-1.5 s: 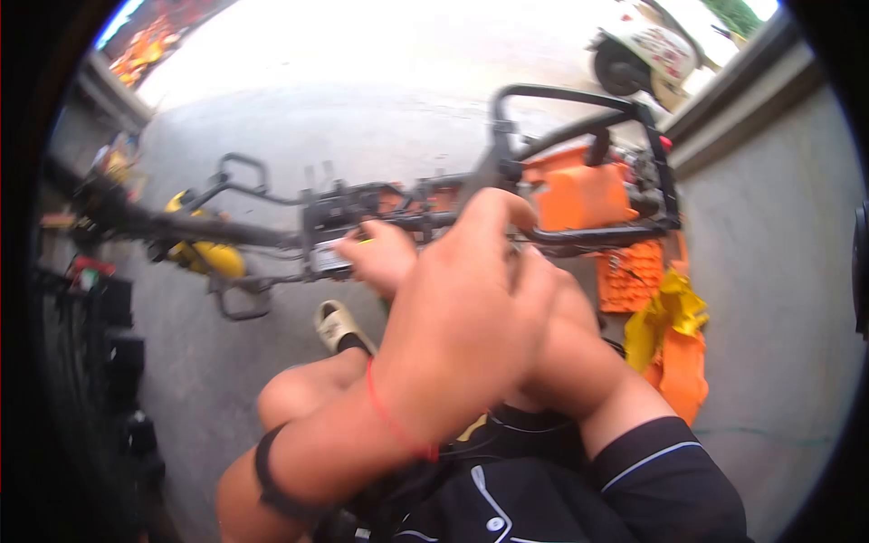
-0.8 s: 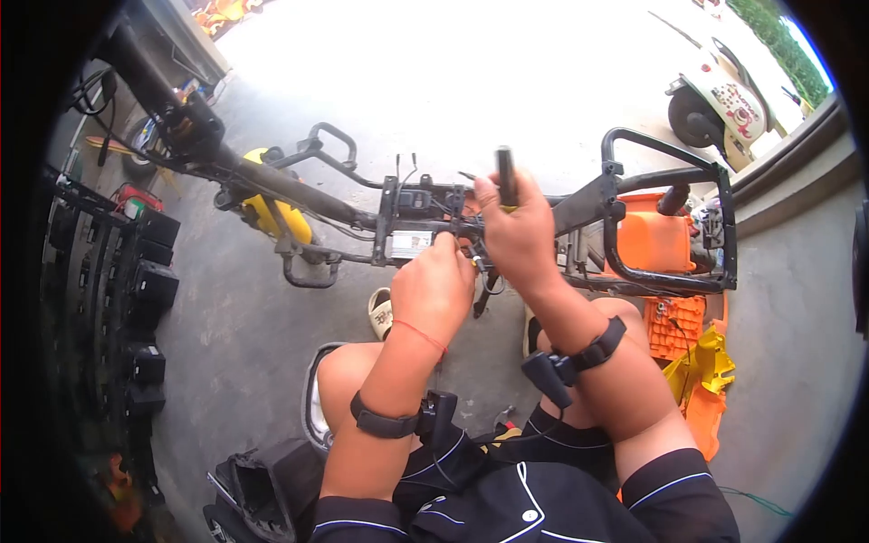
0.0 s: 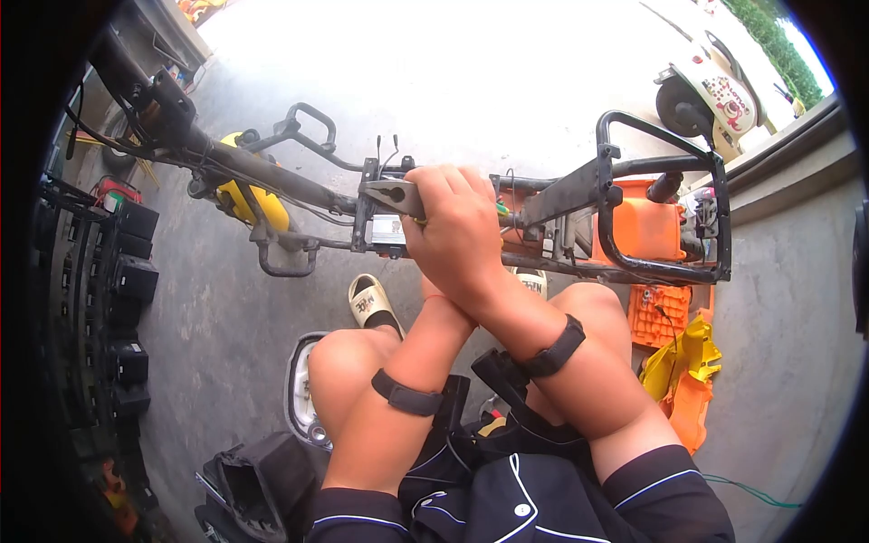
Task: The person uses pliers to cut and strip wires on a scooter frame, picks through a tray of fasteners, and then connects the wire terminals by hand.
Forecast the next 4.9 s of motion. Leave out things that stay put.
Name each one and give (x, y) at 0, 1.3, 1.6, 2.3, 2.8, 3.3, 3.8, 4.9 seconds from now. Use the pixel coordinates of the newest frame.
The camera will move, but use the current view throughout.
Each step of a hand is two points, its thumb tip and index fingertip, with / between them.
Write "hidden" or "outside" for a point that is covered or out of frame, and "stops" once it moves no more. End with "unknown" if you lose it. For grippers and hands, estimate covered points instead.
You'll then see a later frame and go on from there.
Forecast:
green and yellow handled pliers: (411, 202) (438, 248) (438, 290) (410, 304) (392, 342) (523, 290) (490, 310) (481, 296)
left hand: (486, 244)/(479, 241) (555, 229)/(569, 206) (586, 266)/(573, 231) (375, 301)/(372, 257) (272, 370)/(274, 358) (308, 415)/(315, 422) (320, 418)/(328, 420) (329, 395)/(329, 395)
right hand: (416, 210)/(413, 182) (440, 207)/(430, 215) (416, 217)/(404, 227) (375, 257)/(376, 265) (352, 333)/(359, 331) (492, 255)/(493, 258) (465, 298)/(467, 301) (456, 309)/(463, 307)

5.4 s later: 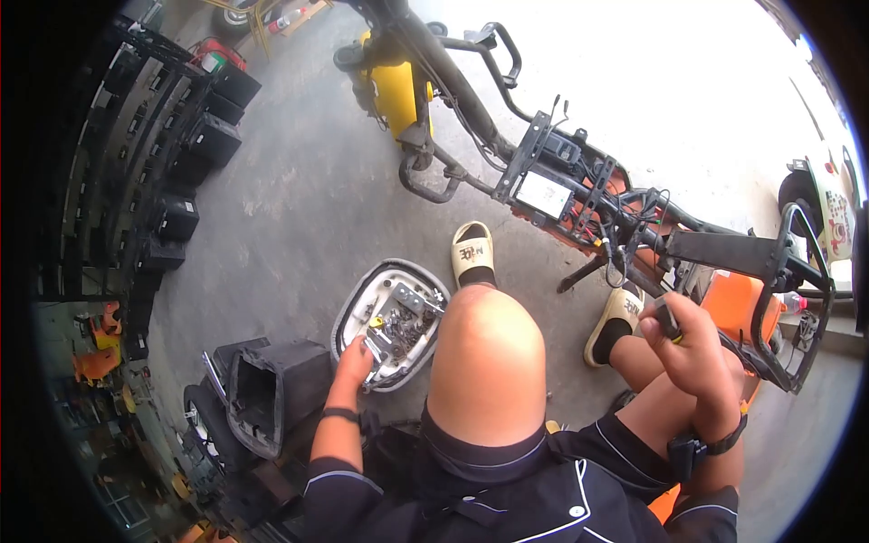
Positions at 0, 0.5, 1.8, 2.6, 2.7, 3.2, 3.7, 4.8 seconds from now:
green and yellow handled pliers: (671, 329) (694, 322) (676, 313) (713, 304) (704, 305) (723, 314) (710, 299) (558, 339)
small thin metal piece: hidden hidden hidden (594, 133) (712, 160) (627, 149) hidden hidden
left hand: (367, 350)/(363, 338) (383, 381)/(381, 373) (392, 336)/(381, 336) (551, 113)/(524, 180) (711, 142)/(664, 179) (619, 150)/(611, 133) (604, 136)/(611, 122) (376, 319)/(373, 319)
right hand: (645, 322)/(652, 321) (675, 301)/(675, 297) (671, 292)/(670, 291) (712, 273)/(698, 271) (704, 277)/(689, 276) (713, 299)/(698, 297) (695, 290)/(685, 286) (556, 353)/(569, 341)

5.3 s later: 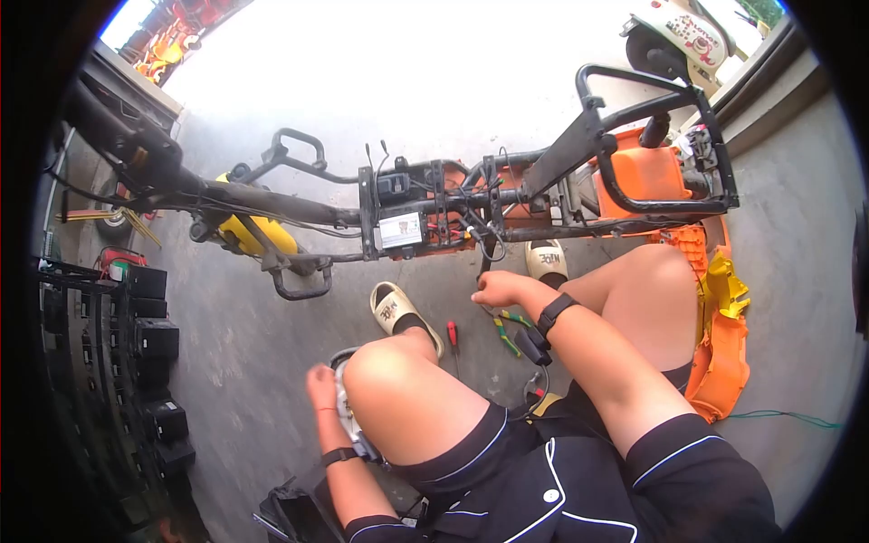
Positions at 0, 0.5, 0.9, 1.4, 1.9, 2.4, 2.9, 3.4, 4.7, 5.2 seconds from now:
thin black wire with plug: (386, 153) (386, 153) (386, 153) (386, 153) (386, 153) (386, 153) (386, 153) (386, 153) (462, 161) (464, 153)
left hand: (326, 367)/(325, 366) (308, 155)/(316, 131) (265, 198)/(262, 188) (237, 222)/(237, 208) (264, 208)/(266, 194) (278, 196)/(281, 186) (281, 198)/(282, 190) (290, 189)/(291, 185) (319, 161)/(321, 159) (315, 161)/(318, 161)
right hand: (474, 300)/(485, 291) (462, 232)/(471, 226) (422, 235)/(437, 230) (410, 231)/(434, 231) (410, 232)/(427, 229) (409, 232)/(425, 230) (375, 207)/(390, 210) (371, 201)/(379, 207) (424, 175)/(421, 177) (433, 169)/(432, 173)

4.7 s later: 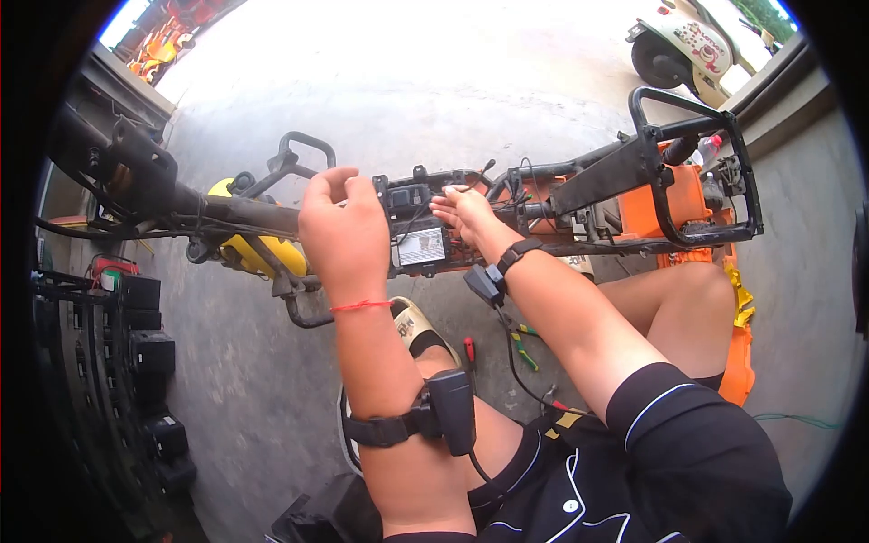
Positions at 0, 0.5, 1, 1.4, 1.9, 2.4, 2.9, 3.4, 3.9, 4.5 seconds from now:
thin black wire with plug: (483, 172) (485, 162) (457, 238) (462, 212) (485, 162) hidden hidden hidden hidden hidden
black looped cable with terminals: (509, 250) (509, 250) (509, 250) (509, 250) (509, 250) (509, 250) (526, 254) (525, 249) (526, 256) (523, 263)
left hand: (353, 179)/(352, 176) (345, 178)/(346, 177) (361, 179)/(363, 177) (391, 166)/(389, 167) (411, 162)/(408, 160) (412, 165)/(409, 163) (443, 169)/(436, 167) (495, 192)/(488, 192) (485, 241)/(491, 254) (488, 244)/(496, 252)
right hand: (449, 188)/(445, 190) (457, 182)/(456, 186) (478, 232)/(471, 235) (481, 202)/(476, 205) (464, 184)/(463, 182) (509, 225)/(509, 223) (504, 262)/(526, 245) (514, 246)/(506, 253) (520, 258)/(521, 262) (518, 260)/(513, 264)

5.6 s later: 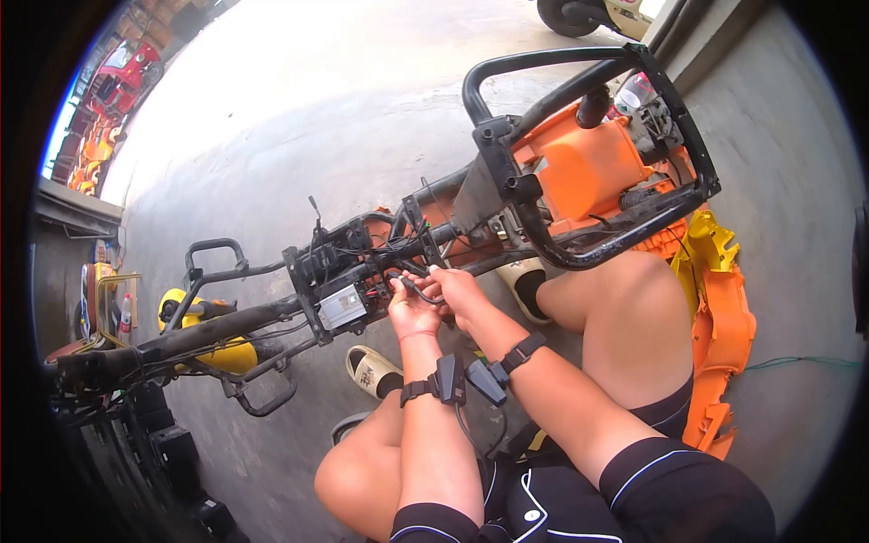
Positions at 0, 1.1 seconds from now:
black looped cable with terminals: (420, 291) (402, 296)
right hand: (436, 265)/(425, 280) (419, 282)/(410, 280)

